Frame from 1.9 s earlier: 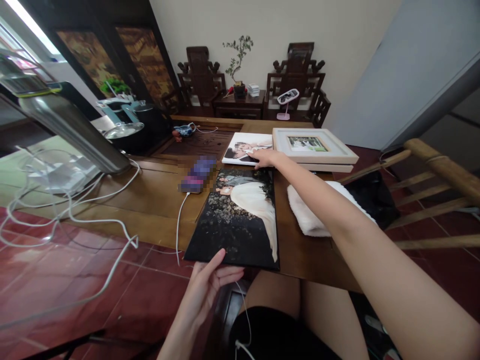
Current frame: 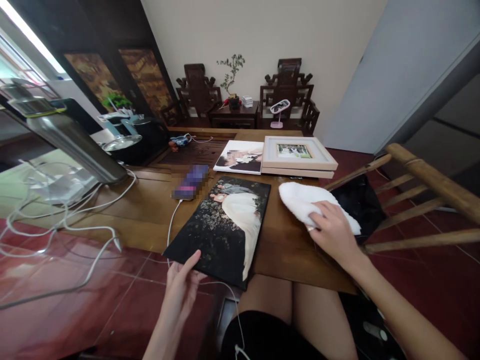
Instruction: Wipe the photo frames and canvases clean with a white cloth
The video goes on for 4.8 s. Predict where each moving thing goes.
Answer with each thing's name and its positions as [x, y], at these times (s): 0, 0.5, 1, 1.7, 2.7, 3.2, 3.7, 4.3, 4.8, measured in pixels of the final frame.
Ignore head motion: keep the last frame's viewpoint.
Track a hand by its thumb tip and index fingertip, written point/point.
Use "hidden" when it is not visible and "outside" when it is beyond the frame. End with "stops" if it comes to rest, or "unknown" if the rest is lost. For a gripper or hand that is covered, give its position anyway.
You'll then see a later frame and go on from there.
black wedding photo canvas: [223, 227] [260, 222] [264, 215] [267, 207] stops
white fluffy cloth: [315, 207] [418, 186] [325, 225] [319, 242] [313, 206] [310, 206] [310, 206] [302, 187] [317, 239]
left hand: [204, 253]/[197, 245] [220, 222]/[220, 216] unknown
right hand: [313, 220]/[308, 223] [382, 207]/[416, 201] [331, 245]/[324, 255] [308, 266]/[314, 276] [326, 222]/[302, 221] [323, 222]/[300, 222] [330, 221]/[307, 217] [317, 201]/[291, 196] [322, 258]/[303, 261]

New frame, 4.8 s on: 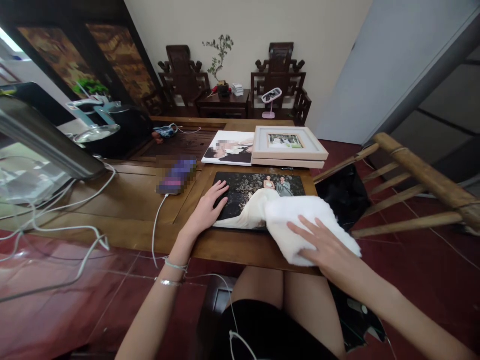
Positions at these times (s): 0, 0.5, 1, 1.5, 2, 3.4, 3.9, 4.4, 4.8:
white fluffy cloth: [307, 229] [292, 178] [306, 228] [289, 178] [302, 233] [269, 178] [270, 228] [258, 176] [260, 213]
right hand: [313, 246]/[294, 250] [302, 193]/[280, 186] [314, 249]/[290, 250] [299, 196]/[277, 187] [306, 254]/[287, 258] [273, 192]/[252, 187] [267, 250]/[245, 248] [257, 191]/[238, 185] [246, 235]/[237, 234]

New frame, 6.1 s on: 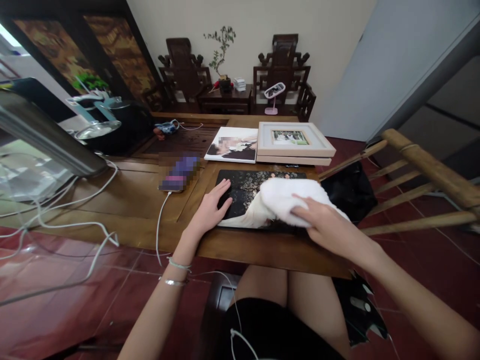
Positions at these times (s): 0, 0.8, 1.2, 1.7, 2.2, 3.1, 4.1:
white fluffy cloth: [299, 201] [293, 172] [318, 232] [302, 181] [307, 208] [289, 190] [279, 195]
right hand: [312, 224]/[282, 213] [301, 186]/[281, 179] [337, 262]/[306, 261] [313, 200]/[291, 192] [320, 234]/[293, 225] [295, 211]/[270, 201] [282, 215]/[257, 207]

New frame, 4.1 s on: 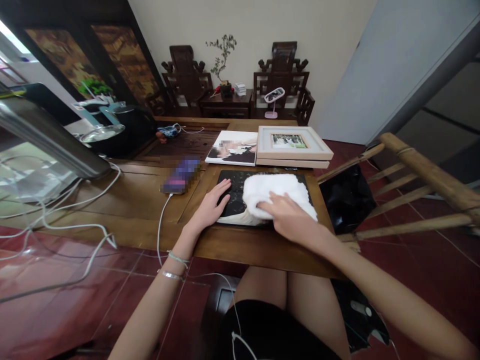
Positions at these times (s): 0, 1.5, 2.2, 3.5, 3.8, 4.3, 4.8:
white fluffy cloth: [277, 197] [261, 177] [272, 220] [303, 208] [302, 218] [292, 174] [307, 229]
right hand: [280, 217]/[256, 209] [260, 193]/[241, 188] [283, 244]/[252, 246] [318, 237]/[293, 237] [316, 248]/[292, 244] [286, 186]/[280, 185] [312, 255]/[292, 250]

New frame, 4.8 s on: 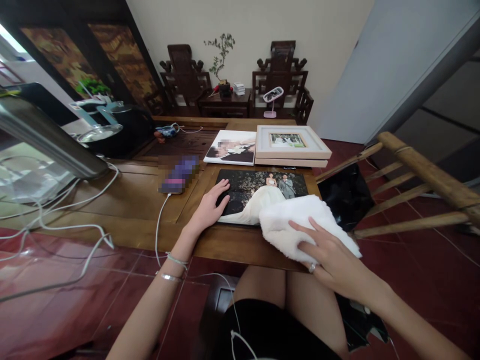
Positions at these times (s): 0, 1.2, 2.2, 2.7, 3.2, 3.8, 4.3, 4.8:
white fluffy cloth: [305, 228] [303, 227] [288, 223] [284, 176] [273, 224] [270, 178] [263, 211] [263, 179]
right hand: [310, 253]/[291, 248] [310, 256]/[290, 252] [295, 253]/[272, 245] [271, 185]/[265, 182] [277, 256]/[253, 248] [259, 191]/[251, 186] [256, 236]/[241, 229] [249, 190]/[242, 184]

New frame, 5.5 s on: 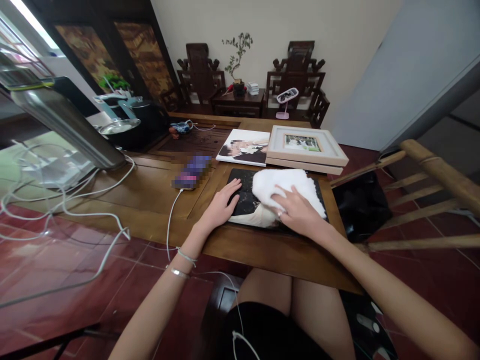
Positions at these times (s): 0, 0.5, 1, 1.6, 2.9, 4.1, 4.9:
white fluffy cloth: [287, 193] [254, 202] [287, 190] [279, 179] [321, 208] [323, 238] [316, 199]
left hand: [241, 195]/[246, 184] [224, 185]/[230, 171] [242, 197]/[244, 186] stops
right hand: [278, 208]/[266, 201] [246, 228]/[233, 226] [273, 201]/[266, 199] [266, 182]/[263, 181] [311, 225]/[303, 222] [322, 265]/[305, 260] [303, 206]/[296, 203]

